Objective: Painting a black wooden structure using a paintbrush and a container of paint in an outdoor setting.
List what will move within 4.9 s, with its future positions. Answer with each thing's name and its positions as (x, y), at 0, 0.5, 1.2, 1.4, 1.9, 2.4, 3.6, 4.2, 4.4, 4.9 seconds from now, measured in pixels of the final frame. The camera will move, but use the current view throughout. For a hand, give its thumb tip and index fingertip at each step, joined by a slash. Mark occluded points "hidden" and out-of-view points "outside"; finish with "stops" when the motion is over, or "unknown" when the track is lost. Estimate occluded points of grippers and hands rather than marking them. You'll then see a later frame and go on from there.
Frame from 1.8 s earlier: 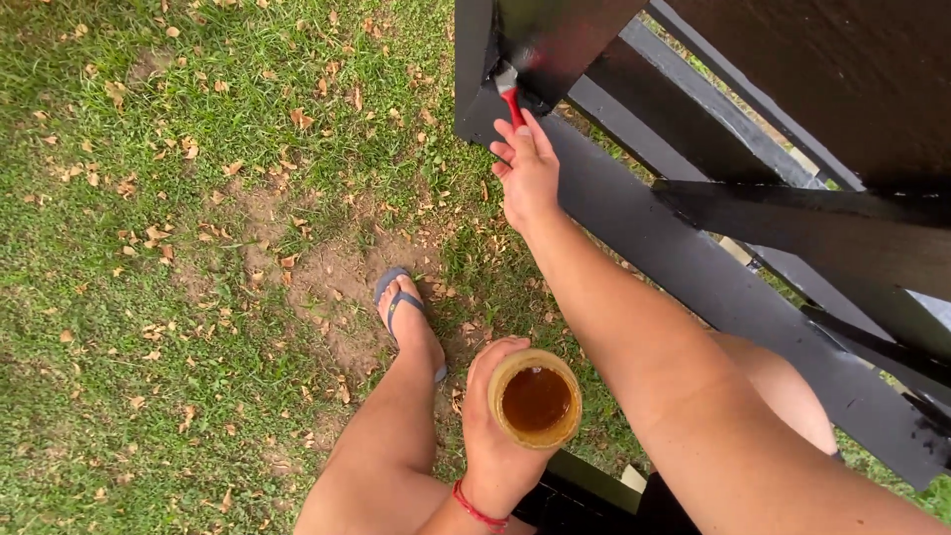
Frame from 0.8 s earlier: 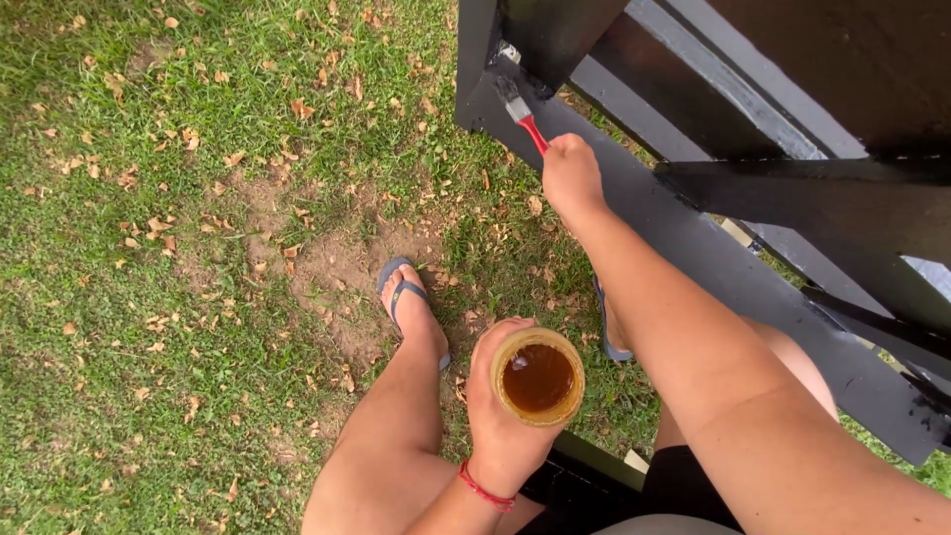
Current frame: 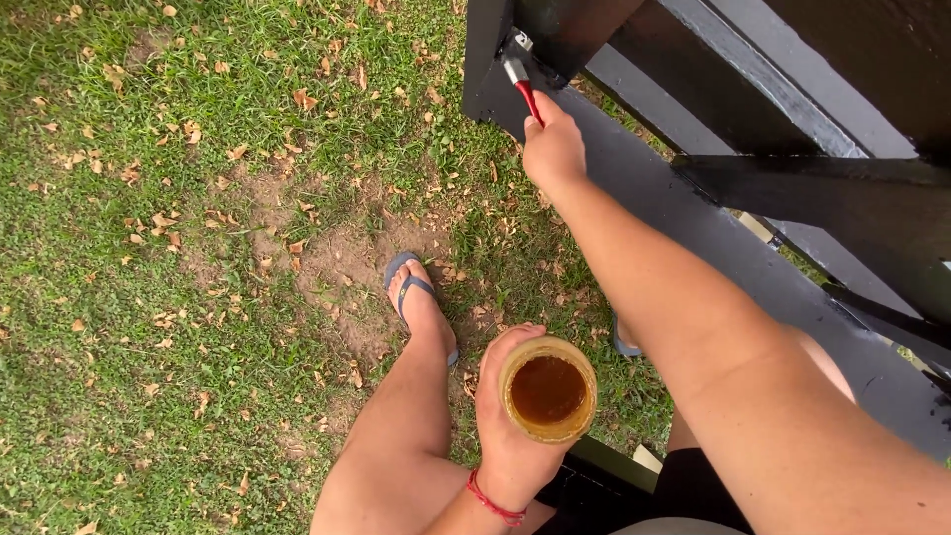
red-handled paintbrush: (525, 88) (522, 68) (522, 94) (535, 88) (544, 95) (521, 59) (533, 66) (521, 65) (534, 53) (532, 70)
open jar of brown varnish: (547, 389) (542, 394) (547, 391) (545, 393) (546, 396) (543, 399) (549, 406) stops
left hand: (593, 399)/(536, 335) (591, 401)/(536, 338) (592, 403)/(540, 340) (590, 404)/(535, 340) (592, 410)/(534, 343) (590, 409)/(531, 342) (593, 419)/(535, 351) (597, 428)/(536, 353) (599, 422)/(539, 351) (598, 417)/(539, 349)
right hand: (534, 116)/(534, 90) (534, 87)/(532, 65) (537, 125)/(533, 92) (551, 129)/(545, 94) (553, 134)/(545, 95) (526, 98)/(530, 63) (555, 106)/(548, 101) (534, 87)/(530, 96) (554, 96)/(553, 64) (549, 95)/(538, 100)

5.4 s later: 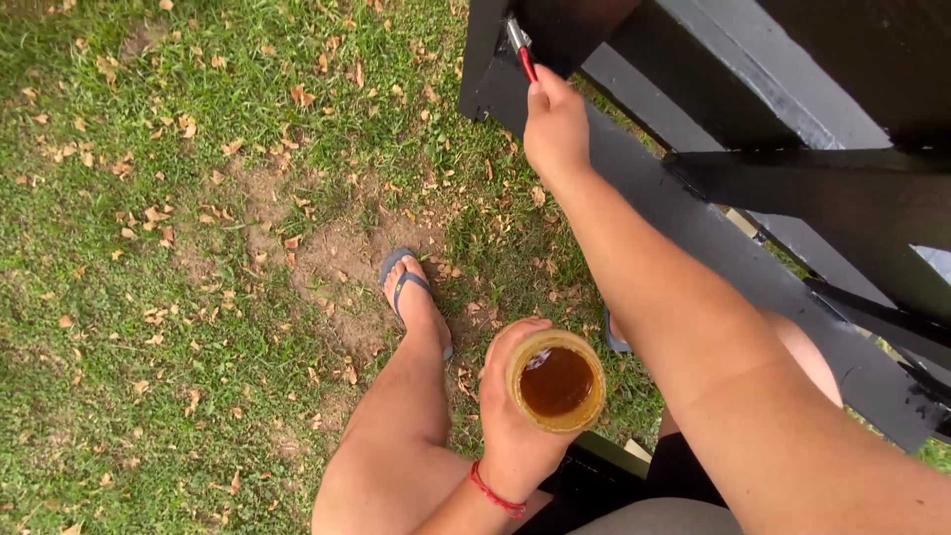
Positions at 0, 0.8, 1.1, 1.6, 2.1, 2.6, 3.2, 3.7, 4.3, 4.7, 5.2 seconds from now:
red-handled paintbrush: (525, 55) (535, 79) (556, 52) (528, 79) (538, 69) (519, 77) (524, 32) (548, 90) (516, 63) (532, 82) (518, 63)
open jar of brown varnish: (556, 380) (564, 363) (568, 365) (566, 359) (568, 365) (566, 359) (571, 361) (571, 363) (557, 361) stops
right hand: (541, 86)/(537, 65) (541, 110)/(528, 95) (557, 94)/(559, 57) (533, 109)/(534, 84) (533, 110)/(542, 74) (524, 112)/(527, 87) (526, 77)/(531, 47) (552, 127)/(543, 100) (520, 86)/(509, 102) (531, 105)/(527, 119) (520, 88)/(515, 70)

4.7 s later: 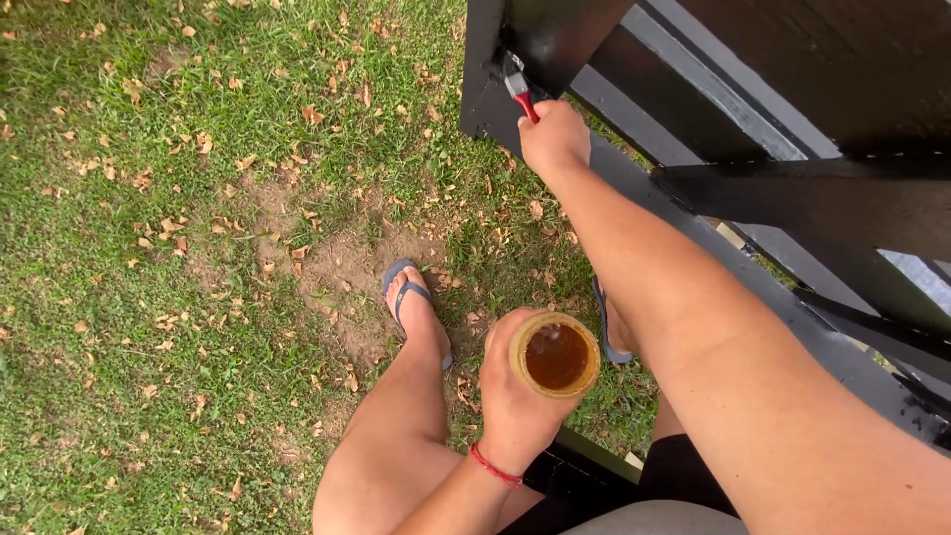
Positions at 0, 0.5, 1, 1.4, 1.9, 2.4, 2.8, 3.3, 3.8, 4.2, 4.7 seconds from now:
red-handled paintbrush: (523, 98) (511, 81) (506, 84) (531, 95) (499, 86) (524, 105) (522, 108) (508, 107) (515, 106) (510, 81) (509, 86)
left hand: (588, 370)/(543, 315) (583, 374)/(532, 314) (582, 372)/(533, 315) (584, 368)/(543, 315) (582, 368)/(532, 311) (585, 372)/(532, 314) (579, 362)/(526, 308) stops
right hand: (522, 119)/(519, 132) (512, 104)/(508, 88) (513, 101)/(504, 86) (540, 114)/(519, 119) (506, 105)/(487, 100) (525, 115)/(530, 141) (532, 123)/(514, 136) (509, 112)/(495, 115) (514, 118)/(506, 134) (510, 94)/(518, 122) (513, 106)/(506, 122)

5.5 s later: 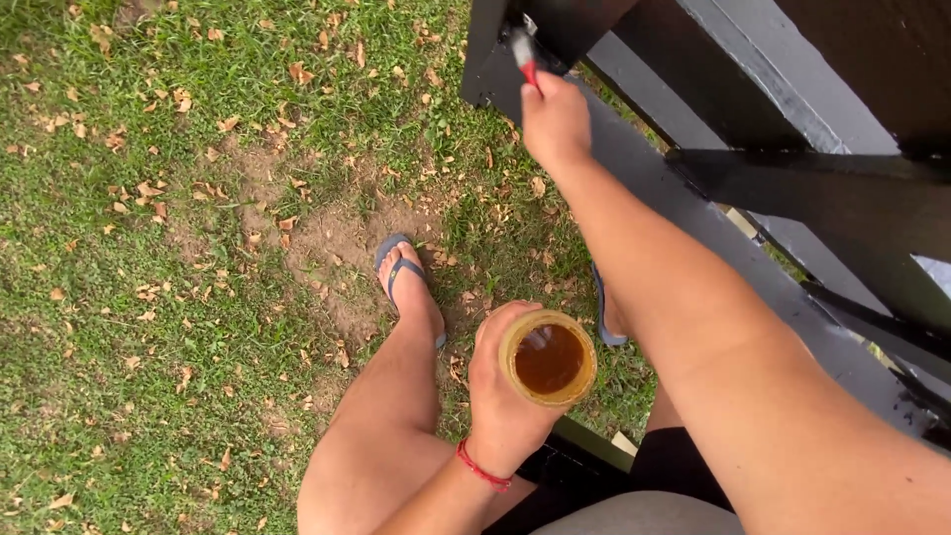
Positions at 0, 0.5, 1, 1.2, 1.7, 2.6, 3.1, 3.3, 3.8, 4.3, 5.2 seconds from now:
red-handled paintbrush: (529, 68) (532, 77) (524, 70) (526, 39) (555, 86) (653, 239) (746, 448) (748, 495) outside outside outside
open jar of brown varnish: (547, 358) (555, 352) (561, 343) (564, 342) (568, 345) (587, 364) outside outside outside outside outside
left hand: (590, 375)/(534, 310) (592, 369)/(554, 307) (602, 356)/(562, 297) (605, 355)/(565, 298) (605, 357)/(568, 297) (621, 386)/(573, 327) outside outside outside outside outside
right hand: (528, 90)/(519, 109) (532, 103)/(524, 102) (525, 85)/(518, 106) (527, 68)/(529, 77) (558, 112)/(551, 97) (671, 276)/(671, 219) (717, 497)/(705, 487) (736, 523)/(704, 520) outside outside outside

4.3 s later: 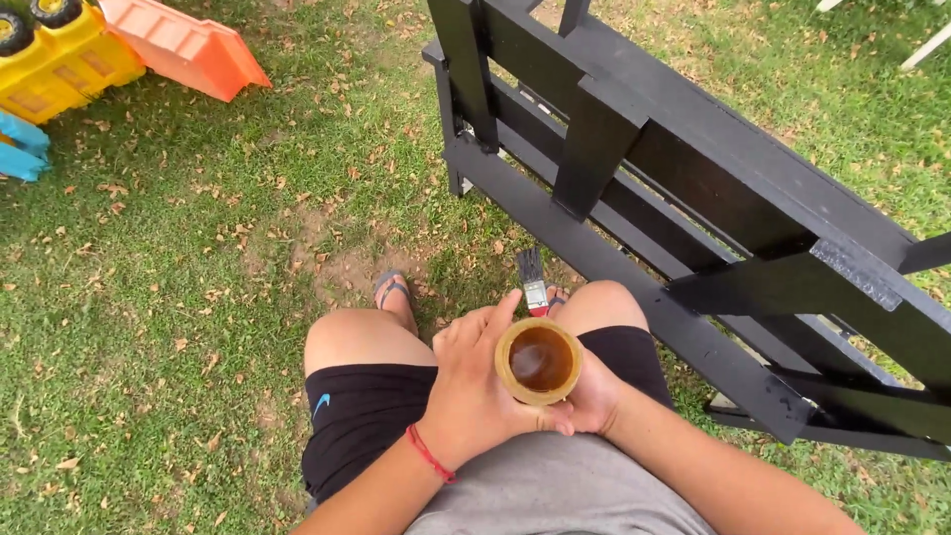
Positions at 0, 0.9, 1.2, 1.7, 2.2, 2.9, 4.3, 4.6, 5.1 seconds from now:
red-handled paintbrush: (536, 300) (549, 292) (542, 297) (545, 284) (551, 280) (542, 283) (586, 328) (586, 333) (584, 305)
open jar of brown varnish: (538, 361) (547, 356) (544, 363) (538, 344) (549, 343) (541, 342) (430, 343) (457, 336) (484, 305)
left hand: (572, 440)/(516, 295) (221, 409)/(262, 378) (245, 421)/(282, 386) (317, 403)/(268, 328) (306, 417)/(306, 352) (312, 452)/(276, 390) (469, 363)/(437, 307) (485, 365)/(470, 308) (515, 327)/(503, 278)
right hand: (547, 319)/(503, 362) (539, 324)/(510, 334) (541, 322)/(506, 339) (535, 322)/(505, 330) (547, 307)/(509, 319) (530, 321)/(503, 322) (591, 339)/(588, 340) (593, 357)/(593, 346) (559, 340)/(571, 317)

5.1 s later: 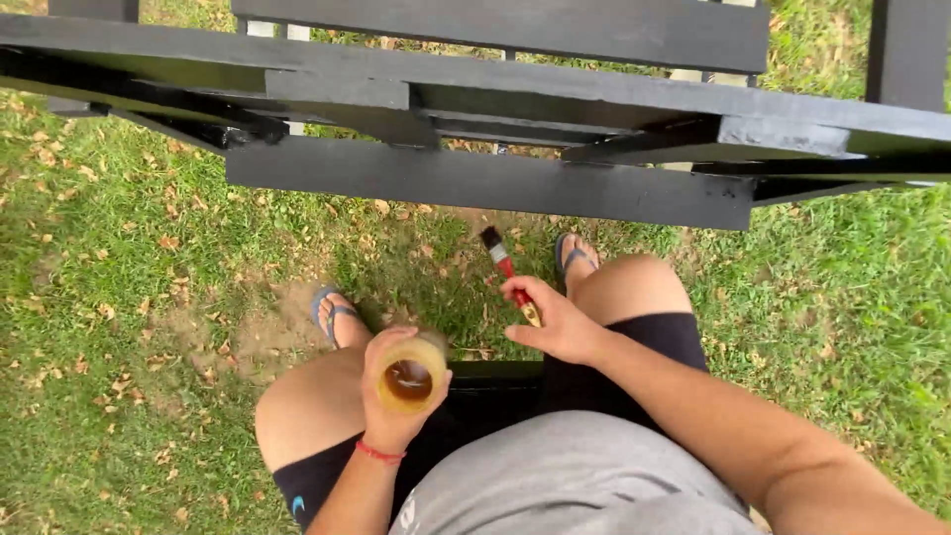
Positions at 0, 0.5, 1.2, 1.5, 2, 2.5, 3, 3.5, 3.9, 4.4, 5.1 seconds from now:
red-handled paintbrush: (507, 267) (573, 277) (565, 359) (566, 369) (586, 395) (593, 378) (489, 174) (462, 150) (465, 144) (467, 157) (460, 149)
open jar of brown varnish: (410, 374) (424, 334) (419, 412) (420, 416) (433, 426) (442, 423) (417, 394) (390, 382) (388, 377) (390, 379) (392, 386)
left hand: (457, 367)/(407, 328) (458, 346)/(426, 303) (456, 417)/(423, 399) (452, 427)/(413, 406) (468, 443)/(430, 405) (477, 439)/(439, 401) (450, 404)/(417, 359) (431, 389)/(395, 339) (430, 382)/(390, 335) (432, 385)/(395, 338) (434, 388)/(398, 340)
right hand: (507, 328)/(503, 288) (541, 360)/(563, 301) (576, 377)/(571, 363) (572, 386)/(568, 373) (596, 412)/(592, 400) (613, 391)/(601, 377) (497, 180)/(491, 170) (463, 157)/(458, 146) (464, 152)/(461, 143) (471, 170)/(466, 158) (458, 172)/(460, 151)

